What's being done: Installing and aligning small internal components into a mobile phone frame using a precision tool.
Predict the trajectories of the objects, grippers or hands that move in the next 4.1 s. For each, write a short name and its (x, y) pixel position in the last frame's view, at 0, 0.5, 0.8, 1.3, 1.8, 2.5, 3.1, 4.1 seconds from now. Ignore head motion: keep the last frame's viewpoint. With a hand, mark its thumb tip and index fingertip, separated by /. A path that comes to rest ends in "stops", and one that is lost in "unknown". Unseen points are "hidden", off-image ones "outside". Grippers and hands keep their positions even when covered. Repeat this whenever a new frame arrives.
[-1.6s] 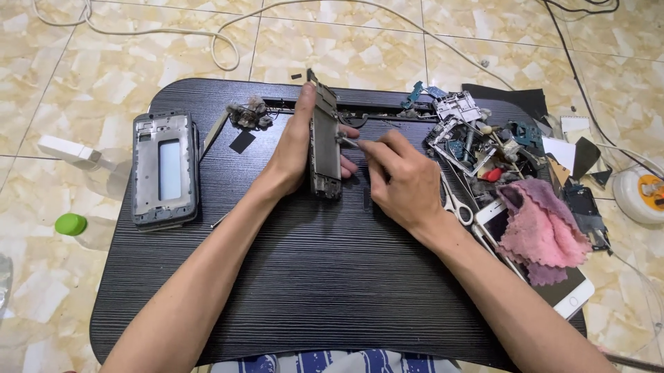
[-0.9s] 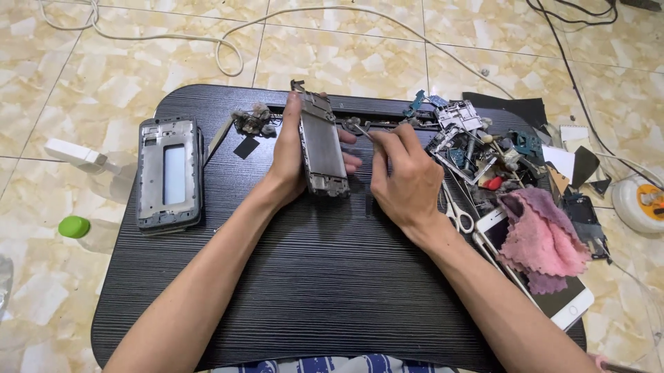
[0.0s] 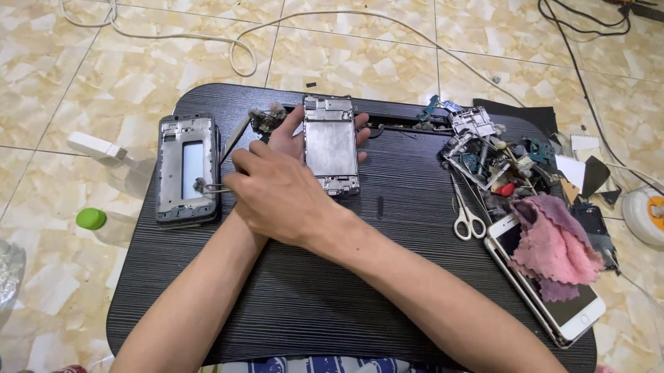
gray metal phone chassis: (331, 145) (328, 141) (335, 140) (351, 155) (352, 154) (353, 154) (350, 151) (345, 151)
metal tweezers: (222, 189) (383, 148) (391, 145) (404, 145) (392, 156) stops
left hand: (299, 102)/(346, 103) (297, 91)/(344, 105) (308, 88)/(354, 114) (336, 104)/(358, 125) (337, 108)/(352, 119) (338, 111)/(350, 121) (333, 109)/(351, 122) (337, 110)/(344, 102)
right hand: (247, 187)/(237, 187) (373, 147)/(358, 131) (400, 150)/(388, 126) (398, 124)/(390, 130) (368, 151)/(372, 142) (369, 147)/(374, 139) (372, 146)/(379, 142) (371, 149)/(379, 144)

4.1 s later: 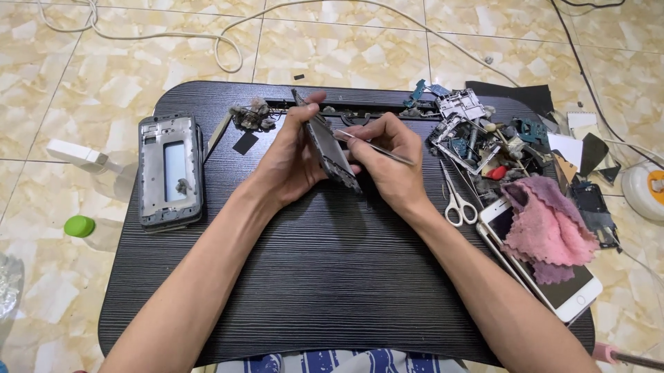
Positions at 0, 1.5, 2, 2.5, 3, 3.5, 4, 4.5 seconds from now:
left hand: (311, 100)/(323, 92) (307, 98)/(322, 113) (312, 103)/(324, 114) (299, 92)/(331, 107) (310, 97)/(330, 114) (305, 95)/(328, 114) stops
right hand: (352, 139)/(360, 134) (353, 134)/(364, 134) (345, 137)/(353, 137) (357, 130)/(367, 126) (344, 146)/(357, 139) (350, 137)/(363, 134) (342, 142)/(357, 139) (340, 145)/(357, 142)

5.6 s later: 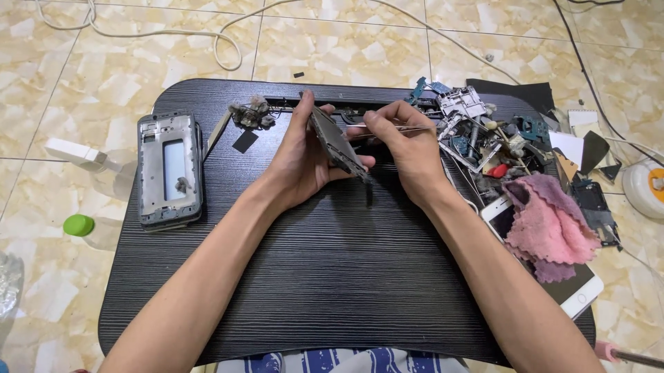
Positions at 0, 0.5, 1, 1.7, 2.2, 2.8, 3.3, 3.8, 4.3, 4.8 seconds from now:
gray metal phone chassis: (332, 139) (341, 145) (333, 143) (337, 145) (339, 146) (336, 146) (341, 147) stops
metal tweezers: (388, 127) (388, 129) (388, 141) (384, 145) (382, 138) (384, 134) (396, 128) (387, 132) (400, 129) (397, 133)
left hand: (301, 89)/(333, 105) (331, 116)/(331, 99) (319, 108)/(328, 103) (328, 103)/(332, 108) (332, 101)/(332, 103) (323, 99)/(347, 126) (326, 101)/(345, 120) (323, 98)/(350, 124) (322, 100)/(350, 129) (325, 104)/(350, 125)
right hand: (368, 116)/(372, 122) (369, 129)/(377, 120) (358, 134)/(366, 130) (350, 138)/(359, 136) (357, 134)/(366, 130) (360, 131)/(371, 128) (366, 122)/(377, 120) (360, 133)/(373, 126) (365, 120)/(377, 117) (361, 138)/(364, 128)

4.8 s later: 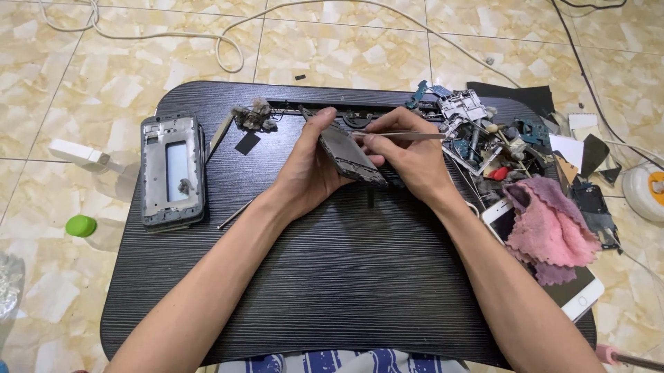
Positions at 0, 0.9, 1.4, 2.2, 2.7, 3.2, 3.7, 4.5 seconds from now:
gray metal phone chassis: (343, 149) (337, 146) (334, 145) (332, 145) (332, 141) (333, 143) (335, 144) (340, 146)
metal tweezers: (398, 135) (393, 150) (389, 150) (386, 159) (393, 149) (400, 142) (404, 135) (395, 145)
left hand: (328, 105)/(351, 126) (324, 97)/(344, 116) (320, 93)/(335, 110) (322, 95)/(339, 112) (317, 90)/(338, 110) (316, 90)/(342, 113) (314, 91)/(339, 109) (321, 90)/(341, 110)
right hand: (363, 139)/(366, 129) (356, 143)/(359, 141) (352, 143)/(355, 141) (353, 148)/(353, 149) (358, 139)/(361, 140) (360, 131)/(359, 132) (363, 133)/(364, 127) (360, 133)/(370, 133)

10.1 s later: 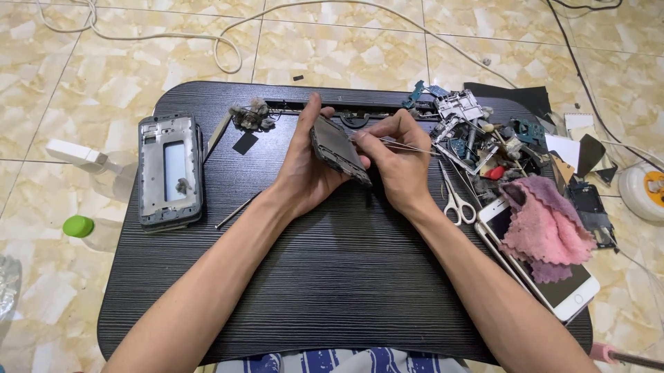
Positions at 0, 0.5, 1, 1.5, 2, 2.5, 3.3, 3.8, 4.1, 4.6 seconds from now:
left hand: (311, 94)/(334, 107) (311, 93)/(332, 108) (312, 94)/(334, 107) (312, 92)/(335, 107) (313, 93)/(337, 105) (307, 95)/(336, 109) (312, 106)/(331, 105) (312, 121)/(327, 109) (312, 124)/(328, 109) (317, 122)/(329, 110)
right hand: (359, 133)/(375, 135) (361, 130)/(377, 133) (360, 133)/(376, 135) (361, 131)/(377, 134) (363, 129)/(377, 132) (364, 131)/(377, 135) (363, 135)/(368, 145) (356, 137)/(357, 142) (362, 135)/(360, 146) (357, 139)/(356, 152)

